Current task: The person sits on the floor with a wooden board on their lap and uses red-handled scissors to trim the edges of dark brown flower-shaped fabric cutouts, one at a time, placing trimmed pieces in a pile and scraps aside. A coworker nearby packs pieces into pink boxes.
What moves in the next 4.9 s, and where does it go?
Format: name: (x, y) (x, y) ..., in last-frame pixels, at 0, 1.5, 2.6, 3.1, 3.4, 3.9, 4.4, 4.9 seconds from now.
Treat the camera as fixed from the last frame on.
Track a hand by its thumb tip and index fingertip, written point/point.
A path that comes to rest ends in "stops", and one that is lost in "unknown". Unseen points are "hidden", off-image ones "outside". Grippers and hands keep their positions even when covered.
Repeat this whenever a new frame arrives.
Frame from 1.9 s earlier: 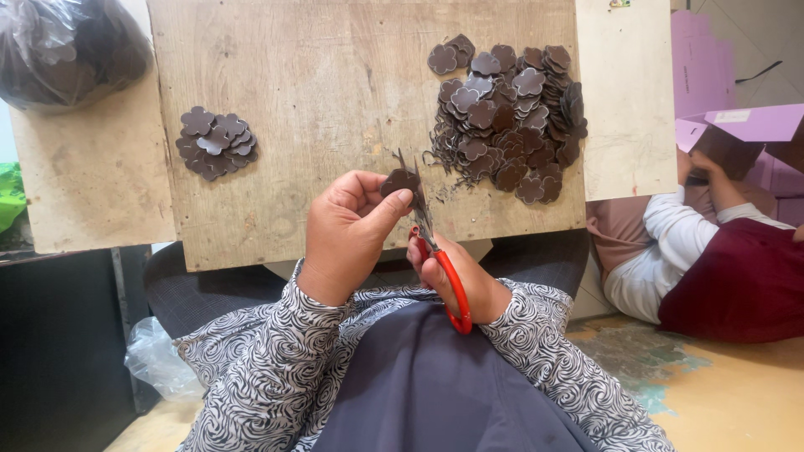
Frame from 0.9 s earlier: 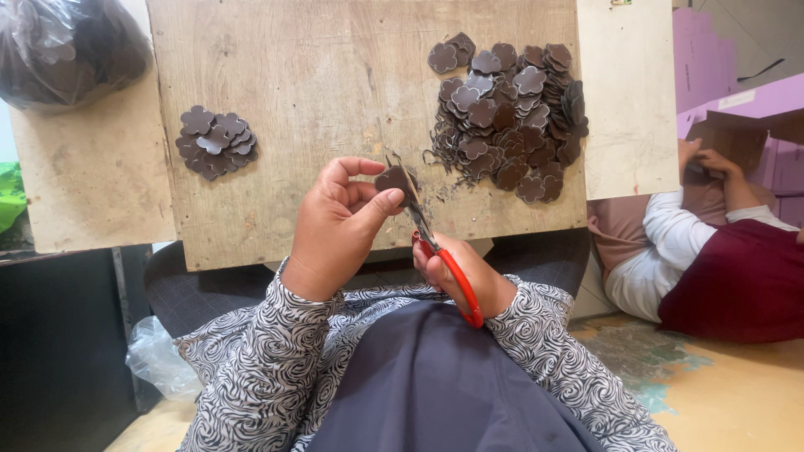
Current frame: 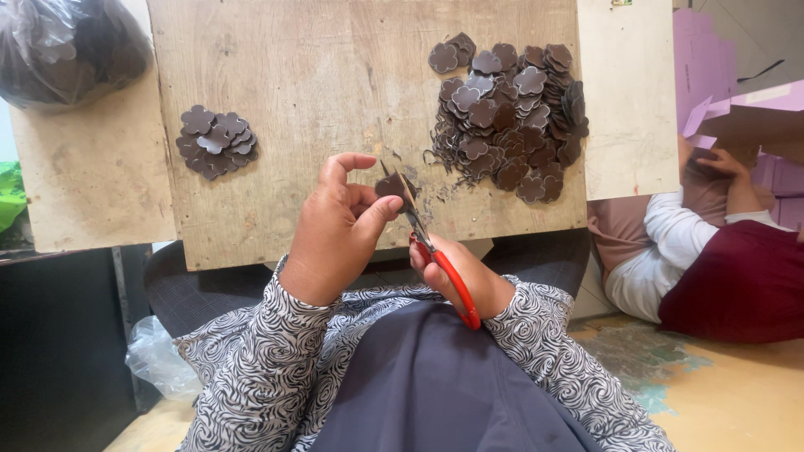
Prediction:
dark brown flower-shaped cutout: (394, 191) (400, 197) (414, 206) (405, 193) (399, 188) (391, 206) (398, 208) (403, 207)
left hand: (396, 200)/(368, 165) (403, 205)/(396, 202) (406, 195)/(406, 194) (400, 189)/(402, 188) (393, 186)/(395, 186) (390, 204)/(390, 203) stops
right hand: (429, 271)/(421, 268) (434, 272)/(416, 265) (449, 277)/(408, 260) (451, 273)/(403, 256) (441, 282)/(398, 252) (440, 293)/(404, 262) (439, 295)/(398, 265) (436, 290)/(397, 263)

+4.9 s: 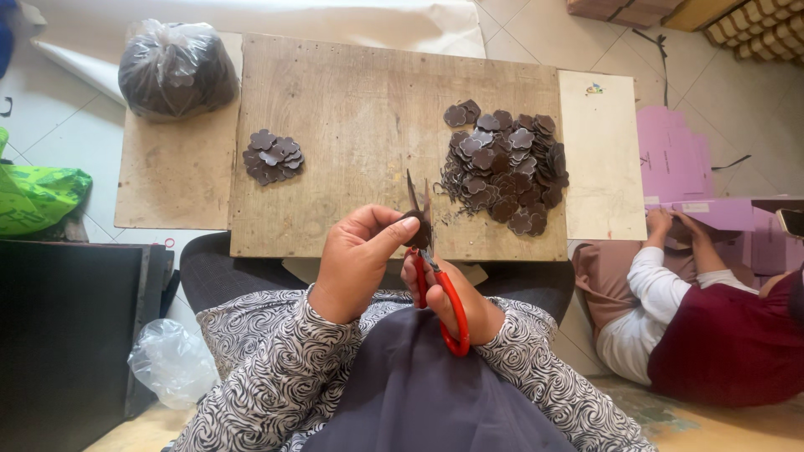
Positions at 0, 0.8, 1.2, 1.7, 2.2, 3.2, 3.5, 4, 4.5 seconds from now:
red-handled scissors: (428, 260) (427, 257) (426, 257) (421, 261) (416, 267) stops
dark brown flower-shaped cutout: (416, 227) (415, 225) (407, 227) (397, 230) (385, 236) (377, 237) stops
left hand: (408, 224)/(408, 224) (408, 224)/(409, 223) (402, 223)/(402, 222) (394, 224)/(394, 225) (382, 229)/(383, 229) (376, 230)/(376, 230) stops
right hand: (438, 293)/(405, 278) (426, 281)/(412, 279) (430, 280)/(415, 284) (424, 278)/(415, 288) (413, 283)/(413, 293) stops

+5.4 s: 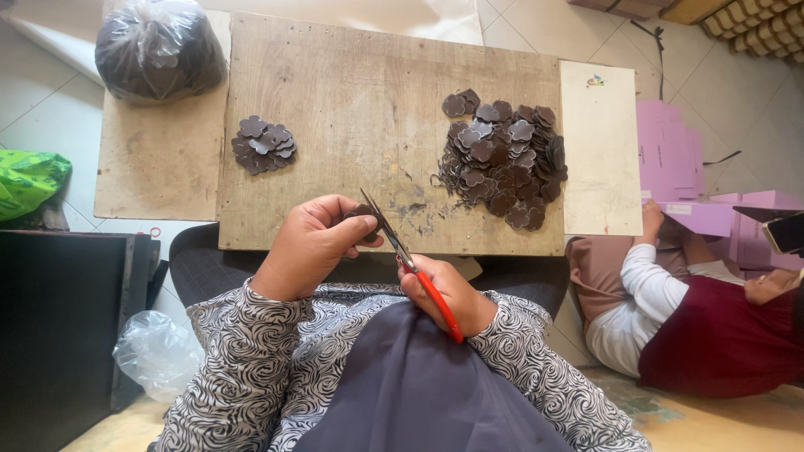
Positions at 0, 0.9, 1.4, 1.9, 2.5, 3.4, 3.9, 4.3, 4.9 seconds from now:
red-handled scissors: (407, 261) (409, 262) (407, 263) (419, 250) (414, 254) stops
dark brown flower-shaped cutout: (364, 222) (370, 225) (365, 223) (385, 203) (382, 208) stops
left hand: (367, 220)/(370, 221) (375, 224)/(377, 226) (372, 225)/(373, 223) (388, 218)/(386, 213) (388, 217)/(388, 224) stops
right hand: (403, 279)/(405, 287) (408, 280)/(404, 288) (405, 278)/(406, 289) (419, 261)/(412, 278) (413, 272)/(402, 279) stops

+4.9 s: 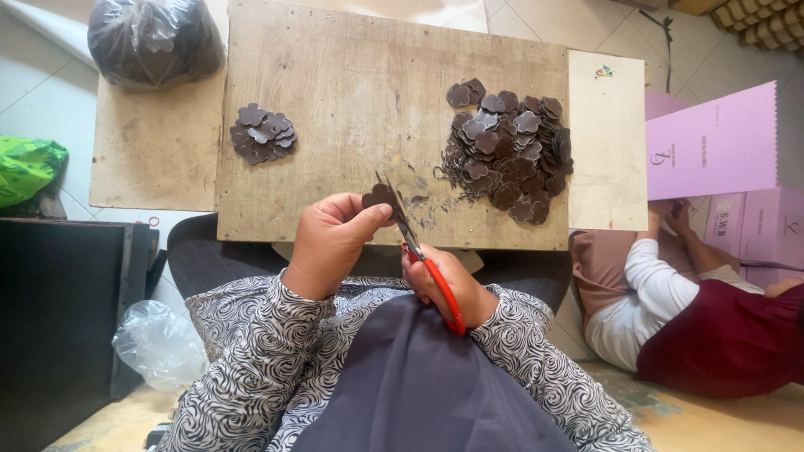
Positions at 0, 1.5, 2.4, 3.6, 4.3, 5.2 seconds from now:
dark brown flower-shaped cutout: (379, 201) (387, 209) (400, 222) (387, 215) (398, 221) (400, 217)
left hand: (384, 209)/(386, 214) (387, 214)/(386, 210) (399, 224)/(397, 225) (388, 219)/(388, 219) (399, 222)/(399, 222) (399, 220)/(399, 221)
right hand: (418, 265)/(411, 276) (417, 271)/(405, 277) (430, 278)/(403, 278) (424, 278)/(406, 281) (426, 274)/(406, 276) (421, 265)/(410, 275)

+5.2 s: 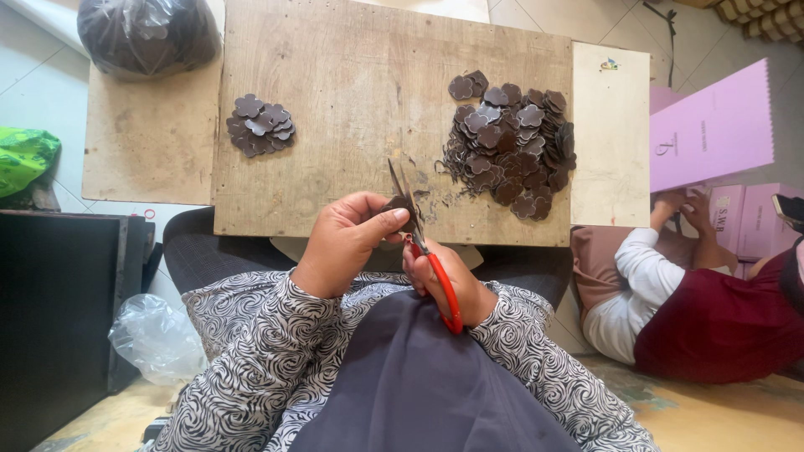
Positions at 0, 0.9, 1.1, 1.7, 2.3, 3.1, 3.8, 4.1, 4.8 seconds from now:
red-handled scissors: (421, 245) (418, 246) (418, 246) (416, 245) (418, 244) (416, 244) (442, 167) (439, 180) (438, 189)
dark brown flower-shaped cutout: (400, 211) (386, 211) (387, 211) (378, 204) (385, 205) (378, 203) (411, 109) (406, 126) (404, 128)
left hand: (399, 214)/(399, 215) (386, 209)/(390, 211) (385, 208)/(388, 211) (379, 201)/(383, 204) (386, 202)/(390, 208) (380, 200)/(385, 205) (415, 116)/(421, 116) (412, 132)/(417, 131) (408, 136)/(411, 130)
right hand: (421, 260)/(410, 270) (417, 263)/(411, 273) (417, 261)/(410, 273) (413, 258)/(411, 274) (415, 256)/(408, 270) (411, 257)/(412, 275) (444, 181)/(424, 201) (437, 196)/(426, 212) (435, 201)/(425, 218)

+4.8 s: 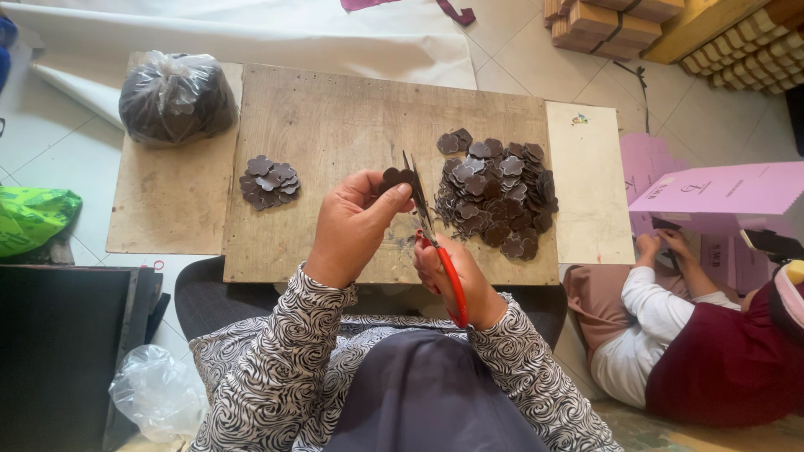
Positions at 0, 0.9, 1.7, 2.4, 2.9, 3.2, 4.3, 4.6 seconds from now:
red-handled scissors: (431, 236) (432, 235) (430, 241) (429, 242) (429, 244) (426, 248) stops
dark brown flower-shaped cutout: (398, 183) (402, 186) (403, 193) (400, 194) (397, 193) (397, 201) stops
left hand: (402, 190)/(405, 184) (406, 195)/(407, 193) (405, 202)/(405, 200) (401, 203)/(402, 201) (400, 204)/(396, 187) (401, 214)/(382, 177) stops
right hand: (428, 247)/(421, 263) (433, 254)/(421, 262) (428, 263)/(414, 263) (431, 260)/(418, 268) (431, 261)/(419, 270) (427, 271)/(416, 271) (429, 267)/(419, 278) (423, 271)/(415, 276)

